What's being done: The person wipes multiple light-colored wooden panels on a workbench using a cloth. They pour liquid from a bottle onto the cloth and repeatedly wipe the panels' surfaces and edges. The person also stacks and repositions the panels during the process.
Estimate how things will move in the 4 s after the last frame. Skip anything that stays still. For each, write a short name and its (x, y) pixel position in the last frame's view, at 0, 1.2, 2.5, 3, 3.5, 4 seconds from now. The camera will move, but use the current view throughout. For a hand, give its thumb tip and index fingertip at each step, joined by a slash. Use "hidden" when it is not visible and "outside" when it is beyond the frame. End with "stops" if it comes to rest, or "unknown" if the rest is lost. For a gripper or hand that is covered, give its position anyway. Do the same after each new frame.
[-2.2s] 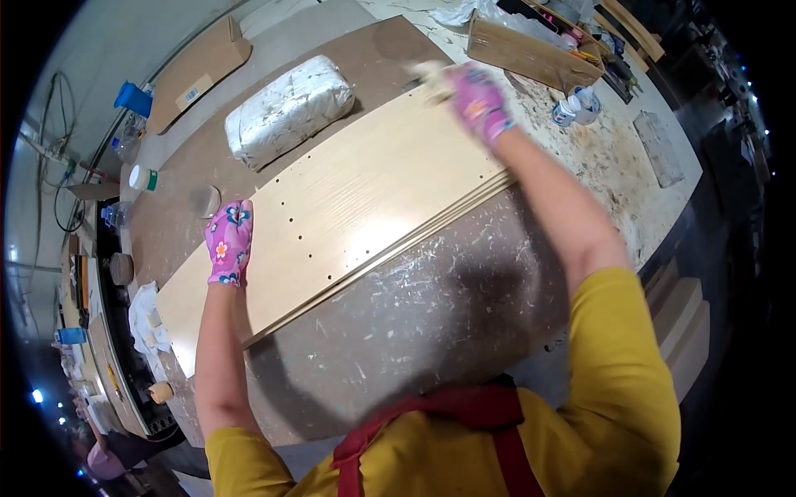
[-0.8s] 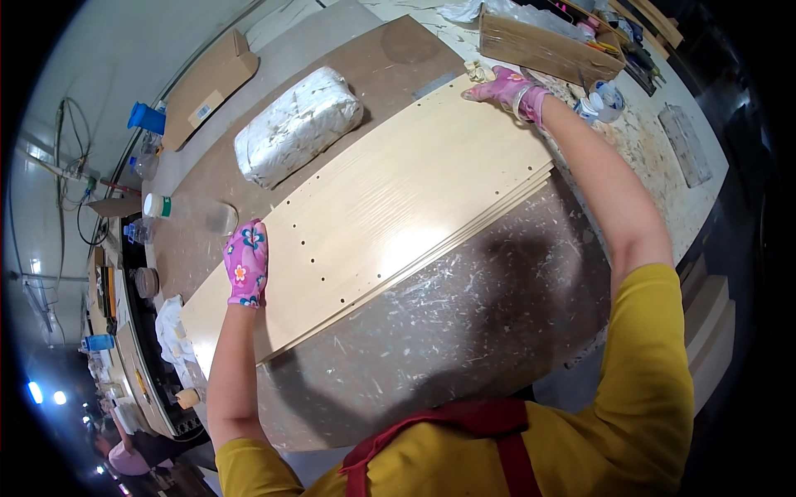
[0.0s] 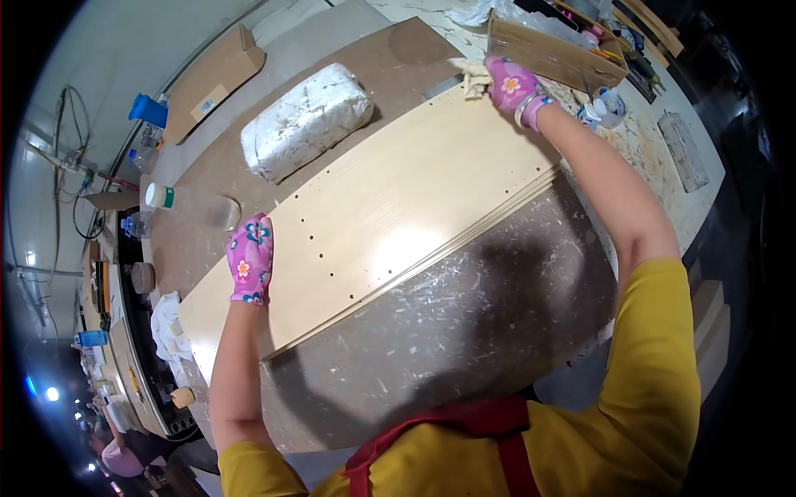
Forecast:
cream wiping cloth: (473, 77) (432, 77) (515, 61) (543, 61) (606, 97) (626, 138)
light wooden panel: (361, 217) (353, 219) (334, 247) (329, 257) (315, 272) (331, 342)
left hand: (265, 219)/(264, 219) (264, 222)/(261, 222) (183, 297)/(190, 296) (175, 303)/(185, 306) (150, 324)/(159, 317) (168, 397)/(176, 381)
right hand: (484, 87)/(486, 72) (447, 107)/(449, 93) (513, 72)/(524, 71) (562, 81)/(563, 76) (602, 107)/(590, 103) (646, 151)/(638, 144)

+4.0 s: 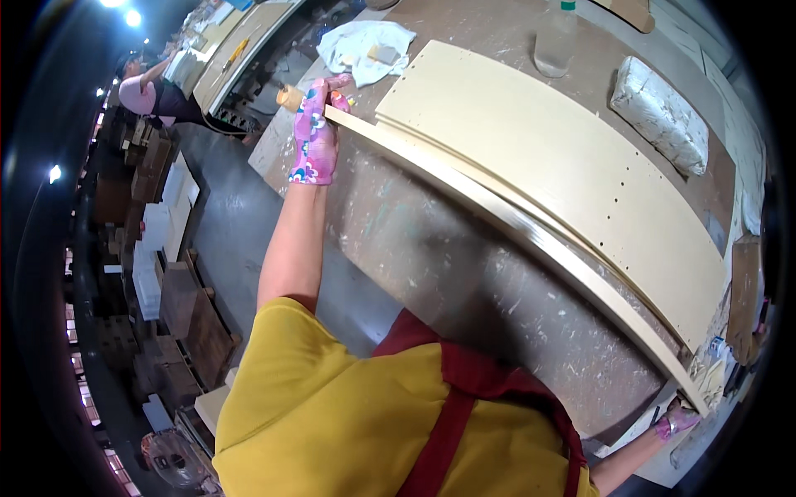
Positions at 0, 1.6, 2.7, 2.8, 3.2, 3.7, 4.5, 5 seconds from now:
cream wiping cloth: (709, 383) (376, 97) (431, 115) (425, 110) (441, 107) (606, 106) (600, 106) (609, 107)
light wooden panel: (541, 239) (551, 215) (535, 224) (531, 223) (537, 219) (532, 221) (528, 245) (528, 245)
left hand: (318, 80)/(344, 81) (398, 104)/(411, 92) (403, 122)/(413, 114) (403, 120)/(412, 111) (405, 111)/(418, 107) (384, 114)/(401, 112) (546, 53)/(532, 3) (569, 65)/(561, 28)
right hand: (705, 402)/(705, 394) (422, 136)/(388, 82) (441, 132)/(462, 133) (431, 126)/(449, 127) (440, 121)/(454, 119) (622, 92)/(620, 97) (636, 97)/(618, 82) (638, 103)/(627, 89)

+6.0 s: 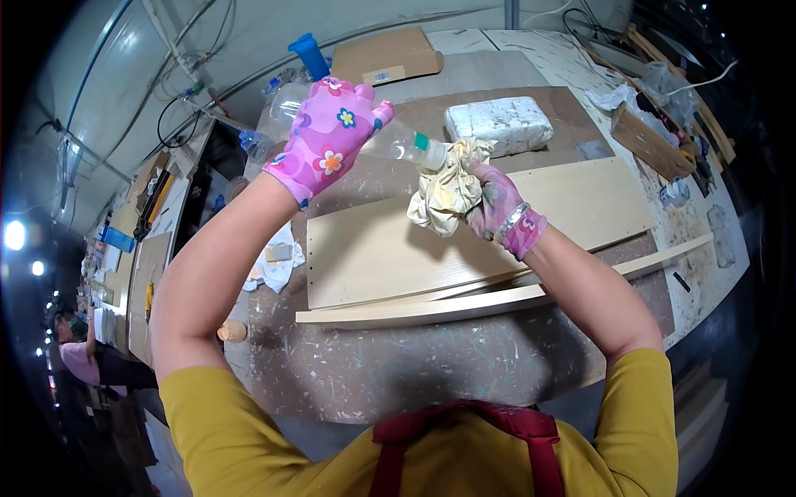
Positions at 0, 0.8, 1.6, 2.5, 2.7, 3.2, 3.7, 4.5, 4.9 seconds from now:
cream wiping cloth: (445, 190) (453, 178) (443, 193) (337, 309) (413, 288) (558, 238) (457, 303) (360, 219) (312, 308)
light wooden panel: (488, 302) (488, 302) (488, 302) (461, 294) (475, 288) (485, 286) (565, 277) (513, 242) (550, 259)
clear plastic bottle with white cap: (361, 134) (397, 148) (390, 138) stops
left hand: (346, 128)/(384, 108) (394, 166)/(399, 126) (279, 204)/(310, 181) (343, 307)/(335, 277) (356, 304)/(342, 275) (348, 309)/(335, 282) (420, 313)/(410, 286) (493, 303)/(483, 288) (518, 325)/(509, 312)
right hand: (464, 159)/(446, 156) (472, 152)/(456, 148) (462, 159)/(444, 159) (372, 311)/(344, 287) (422, 296)/(401, 271) (576, 255)/(564, 226) (506, 308)/(487, 271) (371, 218)/(361, 202) (316, 307)/(307, 302)

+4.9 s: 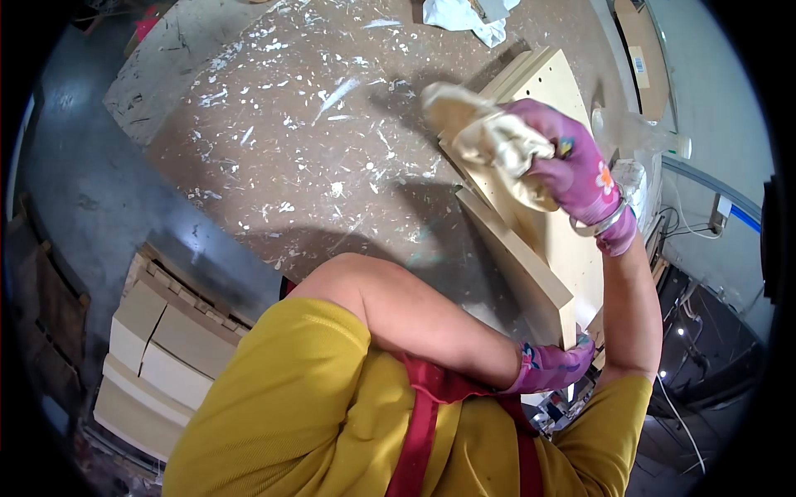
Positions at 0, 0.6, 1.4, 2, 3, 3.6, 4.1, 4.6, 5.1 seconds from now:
cream wiping cloth: (495, 143) (471, 207) (591, 363) (586, 372) (582, 354) (587, 346) (591, 366) (593, 352) (590, 341)
light wooden panel: (535, 283) (529, 270) (558, 329) (557, 340) (552, 320) (550, 313) (553, 327) (560, 336) (560, 333)
left hand: (554, 355)/(562, 345) (553, 341)/(557, 336) (571, 324)/(578, 309) (564, 312)/(577, 296) (563, 319)/(570, 305) (565, 323)/(571, 305) (567, 324)/(571, 308) (566, 311)/(576, 295) (562, 306)/(575, 289)
right hand: (516, 163)/(492, 123) (505, 217)/(484, 188) (578, 367)/(592, 367) (575, 373)/(583, 370) (572, 364)/(590, 359) (578, 366)/(593, 357) (586, 368)/(597, 363) (586, 361)/(597, 357) (582, 355)/(591, 350)

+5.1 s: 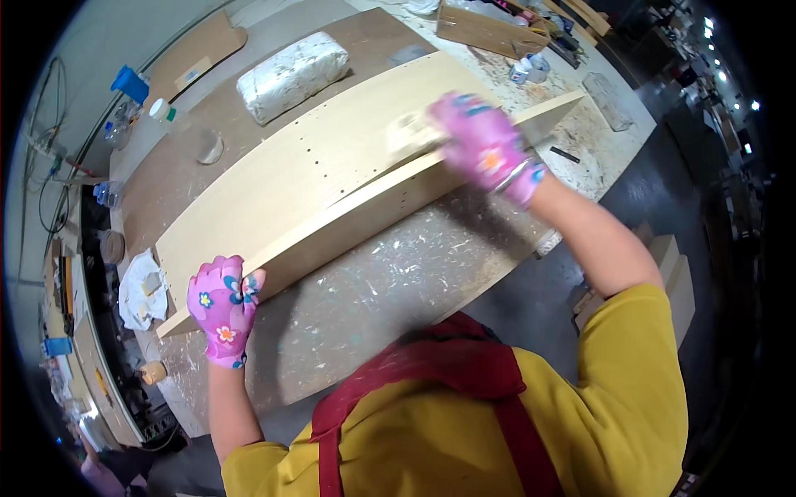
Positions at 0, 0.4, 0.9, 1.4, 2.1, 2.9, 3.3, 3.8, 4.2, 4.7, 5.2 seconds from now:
cream wiping cloth: (412, 133) (406, 153) (462, 108) (533, 147) (550, 125) (433, 247) (513, 140) (545, 194) (513, 112) (453, 162) (439, 218)
light wooden panel: (367, 211) (385, 205) (423, 177) (459, 150) (459, 149) (434, 148) (421, 157) (407, 163) (396, 159) (387, 159) (365, 178)
left hand: (262, 271)/(239, 267) (257, 276)/(233, 267) (324, 236)/(304, 216) (352, 206)/(334, 187) (342, 202)/(323, 181) (340, 196)/(313, 171) (345, 188)/(310, 163) (346, 180)/(308, 154) (332, 156)/(302, 134) (329, 159)/(302, 138) (337, 160)/(312, 144)
right hand: (445, 139)/(438, 121) (447, 146)/(447, 125) (487, 131)/(480, 111) (543, 119)/(540, 117) (548, 128)/(544, 124) (459, 227)/(445, 206) (495, 161)/(491, 155) (558, 182)/(546, 173) (497, 144)/(497, 138) (469, 167)/(466, 164) (461, 219)/(453, 209)

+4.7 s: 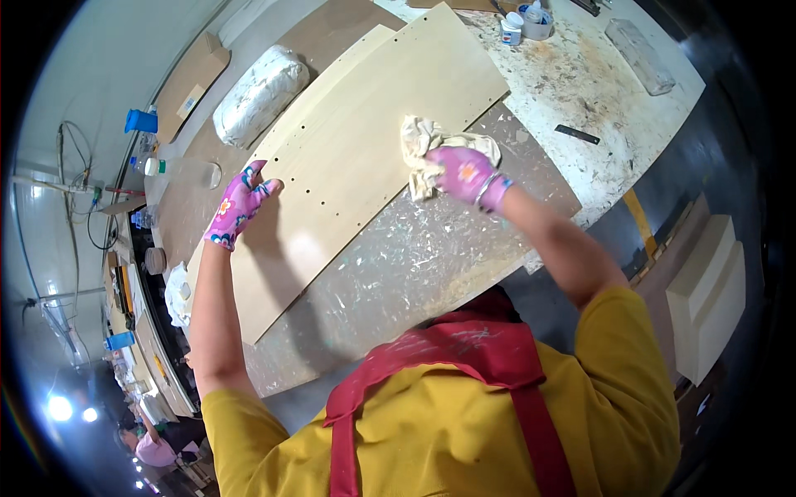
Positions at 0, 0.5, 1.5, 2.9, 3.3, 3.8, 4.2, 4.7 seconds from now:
cream wiping cloth: (425, 152) (403, 221) (621, 137) (468, 155) (274, 356) (279, 367) (459, 134) (224, 308)
light wooden panel: (346, 164) (321, 190) (390, 271) (295, 331) (283, 328) stops
left hand: (282, 180)/(264, 161) (286, 181)/(273, 164) (388, 319)/(384, 295) (253, 338)/(239, 328) (253, 342)/(247, 326) (247, 346)/(240, 324) (213, 314)/(216, 306) (214, 302)/(206, 296)
right hand: (445, 156)/(444, 152) (427, 222)/(421, 209) (633, 117)/(618, 109) (484, 194)/(465, 161) (310, 367)/(287, 358) (306, 369)/(284, 362) (467, 157)/(470, 130) (248, 309)/(240, 304)

